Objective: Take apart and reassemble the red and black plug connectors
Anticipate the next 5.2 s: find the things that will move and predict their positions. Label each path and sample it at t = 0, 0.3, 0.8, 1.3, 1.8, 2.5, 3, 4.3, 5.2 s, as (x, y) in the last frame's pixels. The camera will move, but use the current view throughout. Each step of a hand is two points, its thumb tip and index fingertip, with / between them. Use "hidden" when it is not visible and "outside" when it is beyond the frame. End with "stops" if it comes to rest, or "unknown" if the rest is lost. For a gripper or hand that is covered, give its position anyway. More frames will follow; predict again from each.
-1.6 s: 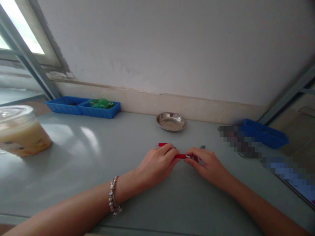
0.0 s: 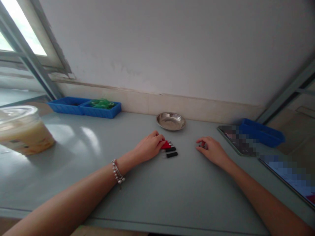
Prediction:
black plug connector: (172, 155) (172, 155) (175, 153) (173, 154) (176, 154) (181, 150) (181, 150) (181, 152) (181, 150)
left hand: (166, 142)/(165, 143) (166, 142)/(165, 141) (174, 166)/(174, 160) (171, 156)/(170, 153) (171, 157)/(172, 154) (175, 154)/(177, 151) (175, 154)/(178, 150) (176, 158)/(177, 154) (175, 154)/(176, 152)
right hand: (198, 147)/(196, 144) (197, 146)/(197, 147) (195, 143)/(195, 144) (193, 144)/(194, 145) (191, 149)/(190, 148) (188, 151)/(188, 149) (188, 151)/(188, 149) (187, 148)/(188, 153) (187, 152)/(187, 149)

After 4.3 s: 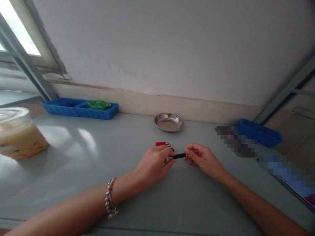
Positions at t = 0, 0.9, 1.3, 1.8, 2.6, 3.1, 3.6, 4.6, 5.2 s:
black plug connector: (179, 156) (179, 153) (179, 154) (180, 154) (162, 134) (162, 141) stops
black plug connector: (170, 152) (170, 152) (170, 152) (170, 152) (170, 152) (170, 152) (170, 152) (170, 153) (180, 152)
small silver metal tip: hidden (187, 153) (188, 153) (188, 153) (169, 133) (167, 141) stops
left hand: (174, 162)/(175, 158) (173, 158)/(174, 155) (173, 158)/(174, 156) (173, 156)/(176, 154) (158, 137)/(159, 136) (158, 140)/(159, 141) (164, 144)/(163, 145) (166, 155)/(166, 151) (173, 156)/(174, 154)
right hand: (184, 151)/(186, 156) (185, 156)/(185, 152) (186, 153)/(186, 157) (186, 156)/(186, 156) (194, 147)/(192, 139) (196, 151)/(194, 150) (198, 151)/(195, 148) (200, 151)/(199, 153) (187, 153)/(186, 151)

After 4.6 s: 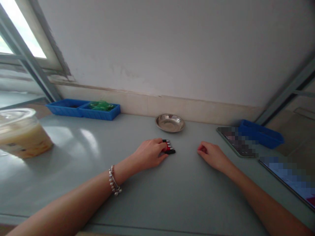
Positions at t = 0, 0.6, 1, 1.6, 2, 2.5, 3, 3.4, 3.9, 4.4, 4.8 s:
black plug connector: (170, 152) (180, 152) (179, 153) (180, 153) (180, 153) (180, 153) (181, 154) (180, 153) (180, 154) (160, 137) (161, 138)
left hand: (167, 155)/(167, 151) (173, 156)/(174, 154) (172, 156)/(174, 153) (172, 155)/(174, 154) (173, 155)/(174, 155) (173, 154)/(173, 153) (173, 155)/(173, 154) (172, 155)/(173, 153) (174, 155)/(174, 153) (156, 138)/(156, 138) (156, 139)/(157, 138)
right hand: (200, 151)/(199, 153) (187, 152)/(186, 151) (186, 153)/(186, 152) (186, 156)/(186, 154) (186, 155)/(185, 154) (186, 157)/(187, 161) (186, 157)/(188, 161) (185, 158)/(186, 158) (186, 155)/(186, 159) (188, 154)/(185, 153) (186, 156)/(185, 159)

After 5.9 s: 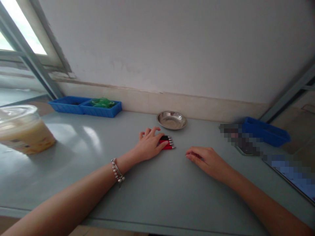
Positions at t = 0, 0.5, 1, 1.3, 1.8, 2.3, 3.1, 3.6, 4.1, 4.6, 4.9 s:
red plug connector: (167, 147) (168, 149) (167, 151) (168, 153) (168, 154) (171, 154) (172, 161) (180, 165) (181, 158) (180, 152) (180, 153)
black plug connector: (165, 139) (165, 139) (167, 141) (168, 142) (170, 144) (167, 143) (163, 142) stops
left hand: (168, 142)/(166, 136) (169, 145)/(167, 137) (171, 152)/(170, 138) (172, 156)/(171, 140) (172, 159)/(171, 143) (173, 158)/(174, 151) (174, 160)/(170, 157) (180, 166)/(177, 165) (182, 158)/(178, 162) (179, 155)/(175, 156) (178, 156)/(174, 159)
right hand: (187, 155)/(186, 159) (187, 156)/(185, 160) (186, 156)/(184, 159) (186, 155)/(184, 159) (186, 155)/(184, 159) (185, 154)/(184, 157) (185, 153)/(183, 156) (183, 154)/(182, 159) (185, 150)/(188, 163) stops

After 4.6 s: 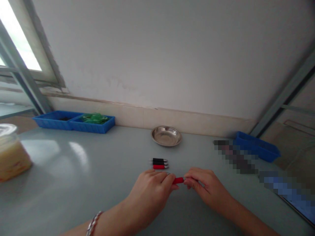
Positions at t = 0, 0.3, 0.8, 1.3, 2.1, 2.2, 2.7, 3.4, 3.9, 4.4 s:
red plug connector: hidden hidden hidden hidden hidden hidden hidden hidden (164, 180) (172, 181)
red plug connector: (178, 180) (178, 182) (179, 183) (178, 184) (178, 187) (177, 188) (173, 191) (171, 196) (171, 204) (171, 204)
left hand: (177, 186)/(172, 186) (177, 186)/(172, 189) (178, 188)/(174, 187) (178, 190)/(172, 188) (179, 190)/(174, 188) (179, 189)/(173, 189) (174, 190)/(169, 190) (171, 185)/(169, 182) (167, 180)/(165, 176) (174, 182)/(171, 182)
right hand: (183, 179)/(186, 191) (184, 182)/(182, 185) (186, 181)/(190, 195) (184, 184)/(184, 184) (193, 171)/(190, 170) (194, 170)/(191, 171) (195, 173)/(193, 175) (194, 171)/(191, 169) (193, 171)/(191, 171) (187, 178)/(184, 178)

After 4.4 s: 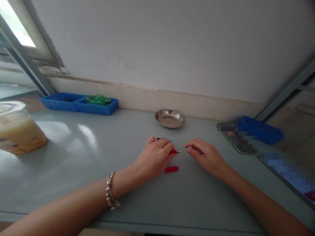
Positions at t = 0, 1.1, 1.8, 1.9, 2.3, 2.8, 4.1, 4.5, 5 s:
red plug connector: (173, 152) (181, 151) (182, 152) (181, 151) (181, 151) (181, 151) (173, 154) (174, 154) (174, 159)
left hand: (175, 154)/(173, 154) (180, 156)/(175, 155) (179, 157)/(175, 155) (179, 157)/(175, 155) (178, 155)/(174, 155) (178, 155)/(174, 155) (177, 159)/(174, 153) (183, 172)/(178, 155) (179, 174)/(179, 159)
right hand: (187, 150)/(185, 151) (188, 150)/(189, 155) (188, 149)/(189, 156) (188, 150)/(188, 154) (188, 153)/(187, 151) (188, 151)/(187, 151) (196, 150)/(192, 151) stops

